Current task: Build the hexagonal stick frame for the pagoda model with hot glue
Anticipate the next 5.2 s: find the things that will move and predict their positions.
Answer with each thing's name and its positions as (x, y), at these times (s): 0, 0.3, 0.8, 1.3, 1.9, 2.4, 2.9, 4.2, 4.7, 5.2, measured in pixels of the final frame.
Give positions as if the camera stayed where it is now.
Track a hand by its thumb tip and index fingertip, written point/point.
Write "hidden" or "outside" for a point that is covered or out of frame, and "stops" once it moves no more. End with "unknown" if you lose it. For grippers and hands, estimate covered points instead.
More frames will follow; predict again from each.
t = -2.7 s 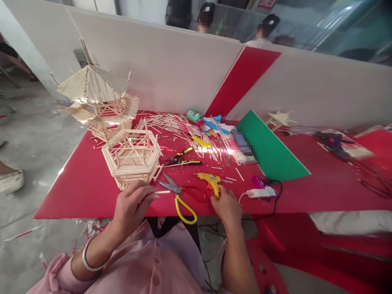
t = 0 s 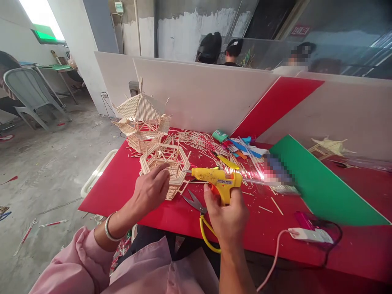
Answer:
yellow hot glue gun: (219, 179) (221, 179) (229, 187) (226, 190) (238, 202) (235, 206) stops
short wooden stick: (173, 170) (156, 174) (170, 168) (173, 169) (154, 184) (136, 161) (154, 159) (156, 155) stops
left hand: (166, 177)/(169, 180) (160, 182)/(158, 177) (169, 171)/(166, 171) (172, 169)/(164, 177) (152, 183)/(156, 188) (136, 164)/(137, 167) (152, 154)/(153, 163) stops
right hand: (208, 184)/(217, 186) (209, 185)/(219, 185) (217, 194)/(226, 199) (217, 197)/(224, 198) (231, 204)/(239, 215) (213, 195)/(215, 189) (166, 151)/(165, 151) (159, 154)/(155, 153) stops

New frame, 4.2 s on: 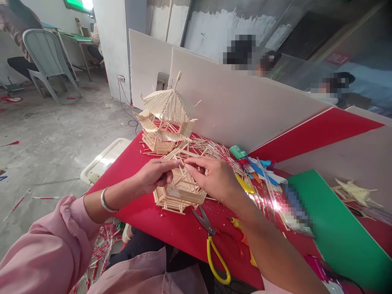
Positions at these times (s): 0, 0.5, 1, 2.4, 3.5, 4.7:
short wooden stick: (183, 164) (182, 164) (182, 164) (184, 179) hidden hidden
left hand: (181, 161)/(180, 169) (181, 161)/(179, 170) (181, 161)/(179, 170) (185, 181)/(178, 182) (179, 183)/(175, 185) (213, 227)/(206, 232)
right hand: (187, 165)/(181, 161) (186, 165)/(181, 160) (185, 165)/(180, 161) (188, 182)/(185, 184) (246, 188)/(240, 185) (227, 205)/(221, 200)

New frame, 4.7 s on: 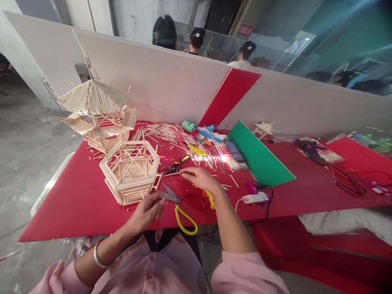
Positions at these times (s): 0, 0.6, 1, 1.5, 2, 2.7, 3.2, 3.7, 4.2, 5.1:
clear plastic ruler: (217, 149) (217, 149) (208, 142) (139, 164) (140, 163) (154, 148) (147, 155) (148, 156) (150, 157) (157, 160)
left hand: (167, 198)/(166, 205) (182, 172)/(184, 178) (181, 185)/(185, 188) (115, 157)/(112, 167) (116, 157)/(118, 160) (114, 153)/(115, 162) (116, 154)/(115, 163) (118, 155)/(123, 164) (119, 156)/(122, 164) (123, 168)/(124, 171)
right hand: (182, 175)/(179, 173) (217, 159)/(221, 157) (212, 151)/(207, 147) (174, 158)/(161, 155) (171, 159)/(159, 154) (184, 146)/(202, 128) (158, 157)/(157, 160) (160, 156)/(161, 158) (160, 156)/(160, 158) (177, 155)/(174, 158)

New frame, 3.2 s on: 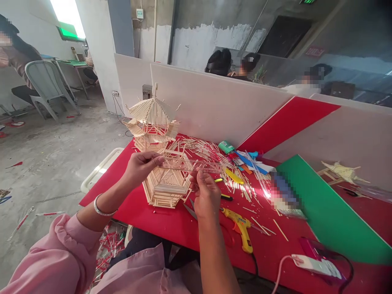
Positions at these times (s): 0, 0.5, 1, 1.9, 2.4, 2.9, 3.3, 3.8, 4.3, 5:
clear plastic ruler: (199, 167) (199, 168) (201, 169) (207, 174) (224, 172) (214, 159) (203, 162) stops
left hand: (166, 158)/(163, 165) (167, 160)/(167, 168) (167, 160)/(167, 168) (167, 171)/(166, 174) (168, 175)/(166, 173) (146, 170)/(143, 162) (167, 169)/(168, 169) (172, 168)/(169, 171) (170, 168)/(168, 170) (167, 171)/(166, 170)
right hand: (198, 171)/(195, 173) (201, 171)/(199, 172) (200, 170)/(198, 172) (219, 174)/(213, 176) (226, 172)/(222, 174) (216, 160)/(213, 163) (203, 159)/(201, 162) (203, 159)/(199, 162) (202, 159)/(199, 162) (206, 159)/(203, 162)

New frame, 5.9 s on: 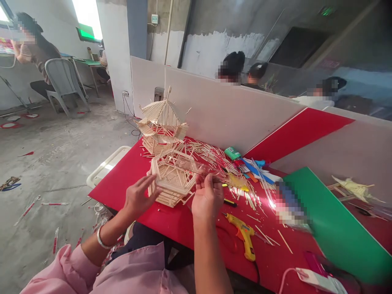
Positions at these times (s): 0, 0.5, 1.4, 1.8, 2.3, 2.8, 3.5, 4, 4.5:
clear plastic ruler: (213, 176) (217, 174) (207, 162) (208, 162) (207, 162) (206, 162) (205, 163) (205, 163) (204, 167)
left hand: (160, 188)/(157, 175) (170, 181)/(172, 178) (183, 167)/(181, 173) (184, 168)/(182, 175) (183, 170)/(181, 176) (182, 170)/(181, 176) (180, 170)/(181, 175) (179, 169)/(179, 175) (178, 184)/(172, 175)
right hand: (211, 173)/(211, 177) (216, 174)/(215, 177) (210, 162)/(207, 165) (209, 163)/(207, 166) (209, 163)/(208, 166) (208, 163)/(208, 166) (209, 164)/(207, 166) stops

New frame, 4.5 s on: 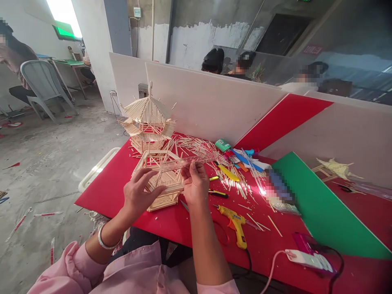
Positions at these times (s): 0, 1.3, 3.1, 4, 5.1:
hexagonal stick frame: (160, 180) (152, 172) hidden (153, 175) (153, 175)
clear plastic ruler: (189, 163) (172, 153) (187, 170) (180, 170) (170, 171)
left hand: (163, 183)/(158, 174) (149, 161)/(151, 164) unknown
right hand: (192, 162)/(193, 164) (178, 151)/(180, 154) (198, 170)/(197, 171) (171, 166)/(172, 170) (163, 170)/(162, 173)

